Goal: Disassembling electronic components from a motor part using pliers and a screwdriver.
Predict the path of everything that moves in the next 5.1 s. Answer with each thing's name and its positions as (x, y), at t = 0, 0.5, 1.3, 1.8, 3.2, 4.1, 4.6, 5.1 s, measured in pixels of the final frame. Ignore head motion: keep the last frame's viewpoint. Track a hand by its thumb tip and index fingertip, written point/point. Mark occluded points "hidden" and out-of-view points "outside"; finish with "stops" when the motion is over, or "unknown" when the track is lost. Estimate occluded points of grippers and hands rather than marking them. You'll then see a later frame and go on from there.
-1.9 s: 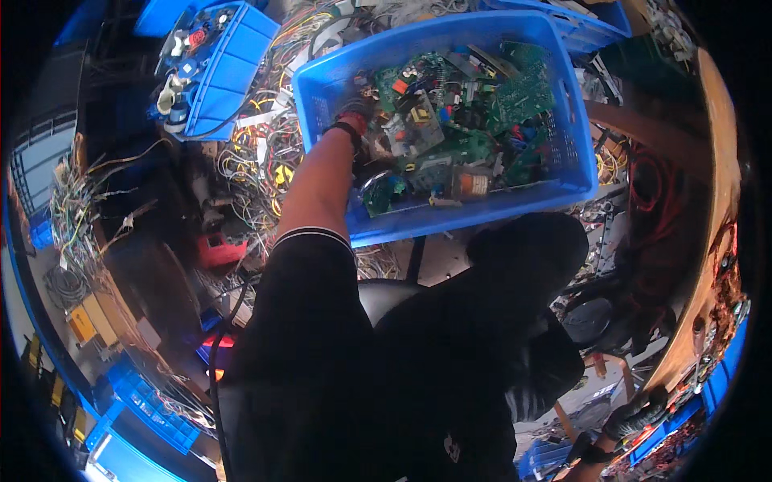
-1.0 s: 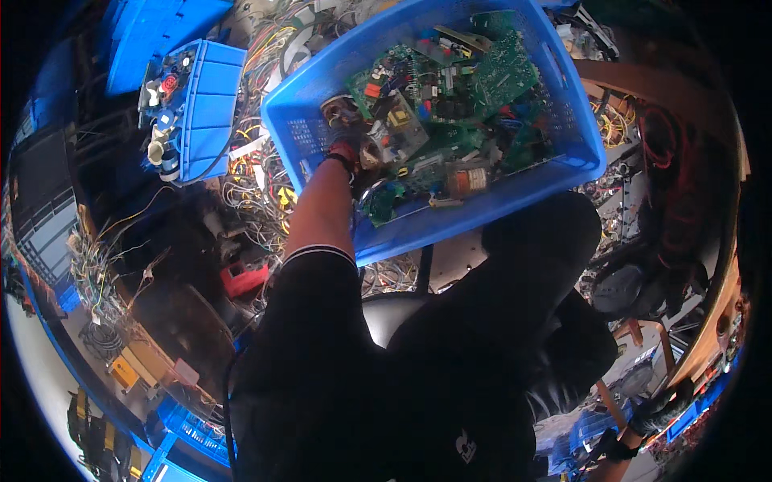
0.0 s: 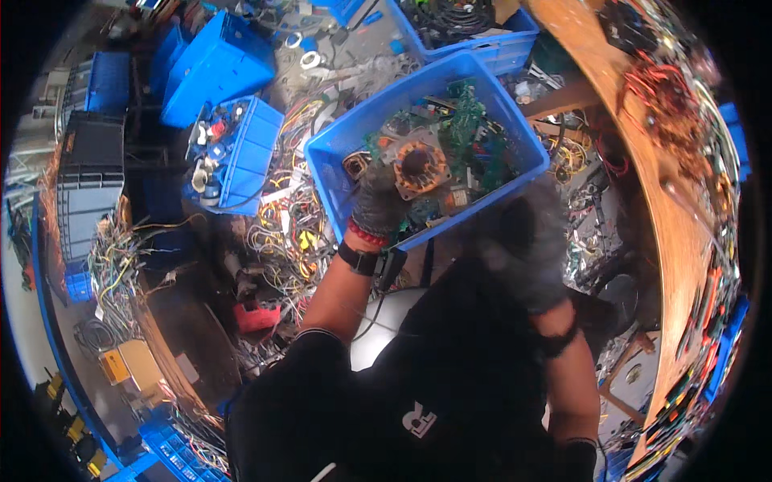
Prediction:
square motor stator with copper windings: (417, 165) (517, 216) (623, 284) (631, 315) (631, 333) (631, 317) (636, 313) (639, 309)
left hand: (403, 178)/(422, 144) (461, 206)/(469, 188) (606, 313)/(633, 250) (618, 340)/(659, 297) (635, 318)/(656, 300) (641, 299)/(652, 278) (656, 265)/(667, 285) (653, 274)/(662, 281)
right hand: (491, 243)/(530, 187) (500, 250)/(537, 194) (638, 282)/(628, 244) (605, 308)/(639, 290) (625, 332)/(638, 299) (607, 329)/(660, 322) (617, 333)/(657, 333) (631, 335)/(650, 329)

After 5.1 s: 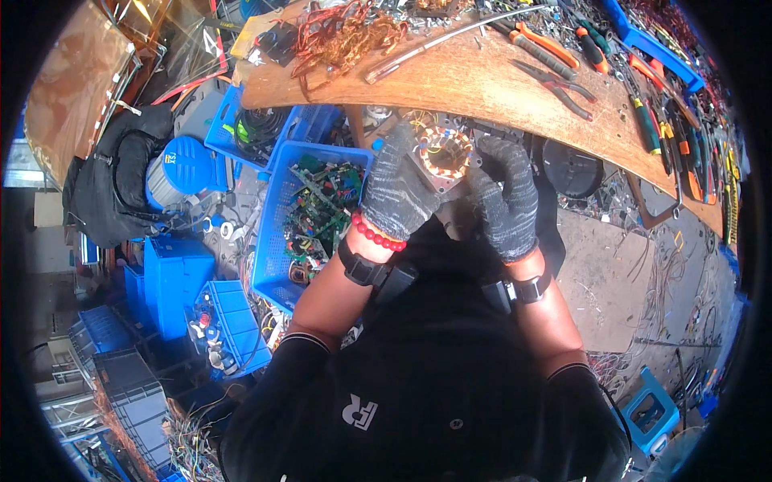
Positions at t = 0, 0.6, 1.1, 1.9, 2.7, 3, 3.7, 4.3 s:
square motor stator with copper windings: (444, 155) (458, 165) (457, 184) (483, 166) (496, 93) (498, 82) (497, 86) (508, 82)
red-handled needle-nose pliers: (555, 84) (555, 84) (555, 84) (555, 84) (555, 84) (555, 84) (558, 85) (583, 131)
left hand: (408, 130)/(440, 116) (416, 128)/(452, 120) (429, 146)/(459, 136) (501, 200)/(496, 117) (509, 104)/(517, 68) (516, 114)/(492, 42) (510, 108)/(489, 56) (510, 80)/(502, 58)
right hand: (473, 175)/(484, 149) (488, 166)/(492, 146) (482, 174)/(477, 154) (478, 193)/(485, 148) (562, 138)/(570, 119) (585, 136)/(599, 114) (558, 111)/(569, 85) (571, 159)/(569, 152)

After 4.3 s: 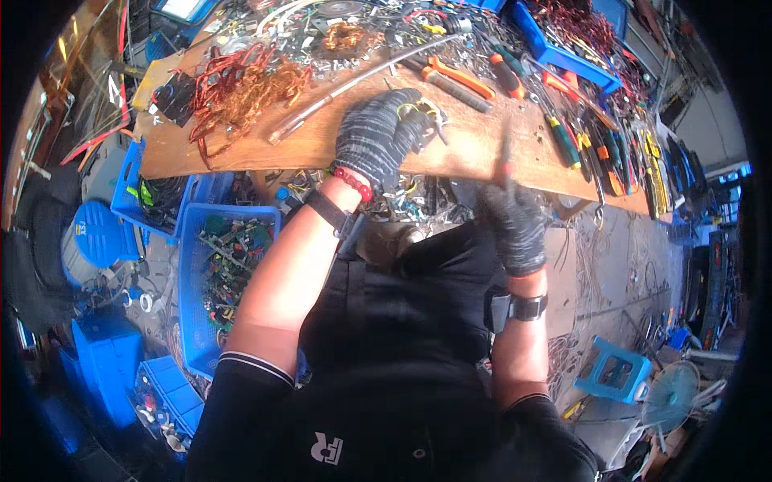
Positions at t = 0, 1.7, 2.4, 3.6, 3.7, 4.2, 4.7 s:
square motor stator with copper windings: (419, 123) (401, 128) (403, 130) (412, 134) (417, 134) stops
red-handled needle-nose pliers: (504, 166) (461, 178) (424, 181) (472, 174) (467, 173) (461, 194) (449, 194)
left hand: (422, 121)/(411, 97) (414, 149)/(406, 105) (410, 148)/(404, 105) (415, 150)/(427, 105) (412, 144)/(428, 101) (428, 152)/(438, 120) (425, 145)/(435, 116)
right hand: (490, 192)/(488, 185) (451, 206)/(460, 193) (422, 207)/(407, 184) (467, 185)/(479, 184) (463, 189)/(472, 186) (455, 214)/(440, 212) (437, 210)/(445, 201)

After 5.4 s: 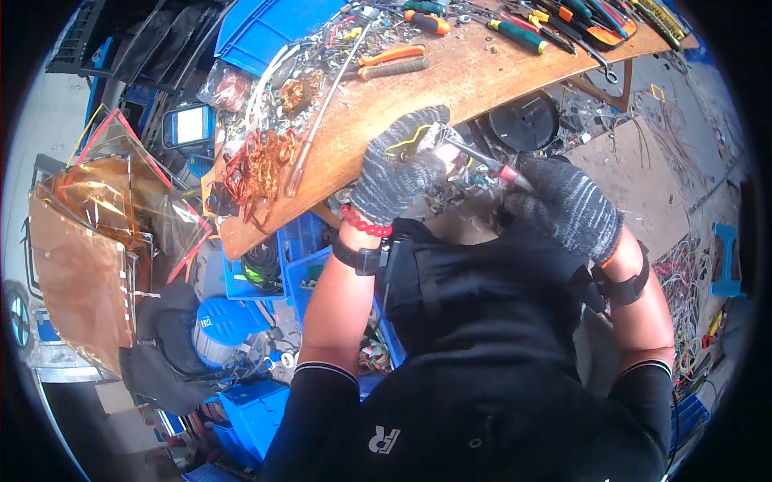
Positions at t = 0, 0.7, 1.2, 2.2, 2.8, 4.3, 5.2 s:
square motor stator with copper windings: (434, 147) (426, 142) (435, 142) (464, 175) (465, 184) (384, 116) (370, 121)
red-handled needle-nose pliers: (503, 171) (494, 169) (499, 168) (507, 211) (509, 210) (493, 139) (480, 154)
left hand: (449, 156)/(445, 121) (438, 139)/(425, 109) (450, 151)/(439, 113) (476, 191)/(476, 154) (479, 212)/(493, 167) (376, 104)/(379, 92) (392, 134)/(341, 87)
right hand: (512, 205)/(505, 177) (513, 204)/(504, 175) (513, 201)/(507, 173) (499, 239)/(495, 221) (505, 239)/(499, 207) (491, 176)/(489, 169) (486, 186)/(482, 176)

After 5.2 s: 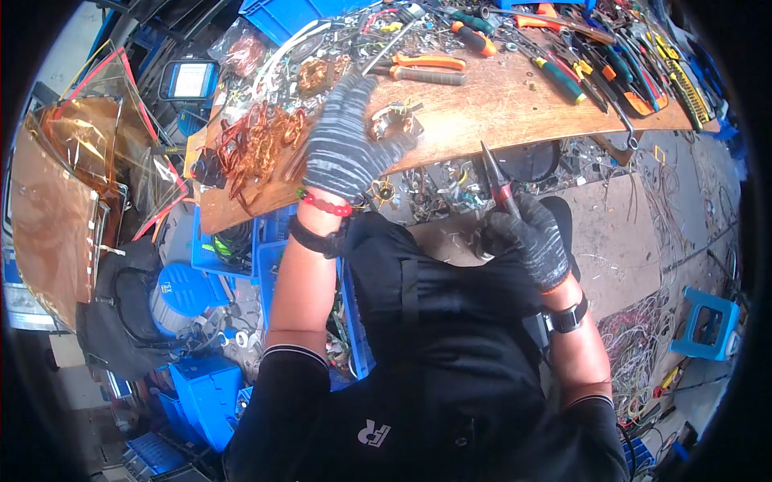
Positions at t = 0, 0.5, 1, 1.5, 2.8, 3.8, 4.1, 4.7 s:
square motor stator with copper windings: (394, 124) (401, 126) (401, 131) (402, 132) (407, 125) (415, 132) stops
red-handled needle-nose pliers: (499, 188) (469, 162) (455, 145) (452, 156) (503, 84) stops
left hand: (413, 143)/(372, 81) (418, 146)/(389, 102) (416, 144)/(393, 104) (417, 147)/(393, 103) (413, 147)/(392, 99) (415, 143)/(405, 103) stops
right hand: (494, 218)/(490, 207) (476, 189)/(485, 177) (472, 172)/(480, 159) (455, 181)/(464, 168) (499, 98)/(512, 88) (439, 124)/(444, 122) (460, 112)/(468, 109) (426, 145)/(420, 148)

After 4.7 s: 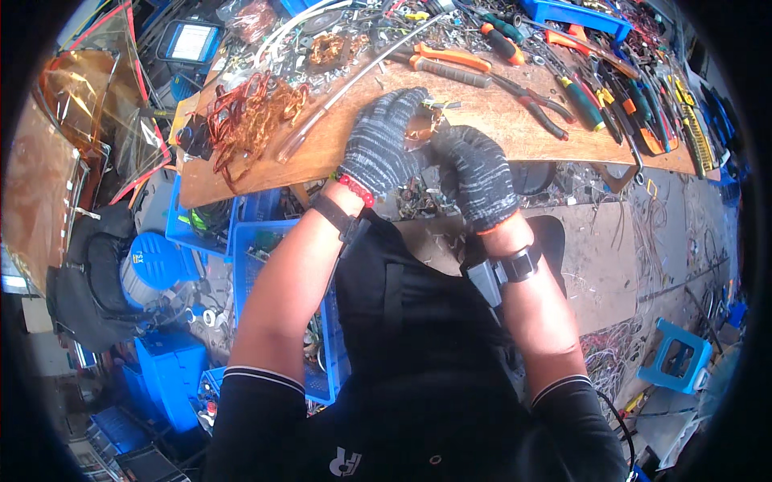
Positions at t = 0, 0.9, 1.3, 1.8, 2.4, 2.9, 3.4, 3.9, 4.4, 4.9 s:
square motor stator with copper windings: (425, 128) (424, 121) (424, 122) (418, 115) (422, 119) (425, 120) (425, 116) (418, 107) (427, 116) (433, 123)
red-handled needle-nose pliers: (531, 101) (531, 101) (531, 101) (531, 101) (531, 101) (531, 101) (528, 101) (620, 111) (490, 157) (478, 161)
left hand: (427, 143)/(422, 96) (430, 150)/(422, 95) (421, 141)/(410, 90) (425, 142)/(407, 85) (424, 141)/(411, 88) (430, 142)/(412, 86) (426, 143)/(406, 83) (431, 135)/(393, 83) (437, 149)/(414, 93) (441, 148)/(426, 86)
right hand: (441, 145)/(433, 146) (428, 131)/(423, 131) (408, 164)/(411, 163) (443, 174)/(454, 157) (434, 125)/(444, 122) (534, 140)/(537, 120) (533, 120)/(544, 101) (596, 127)/(582, 121) (499, 197)/(486, 172) (505, 213)/(490, 191)

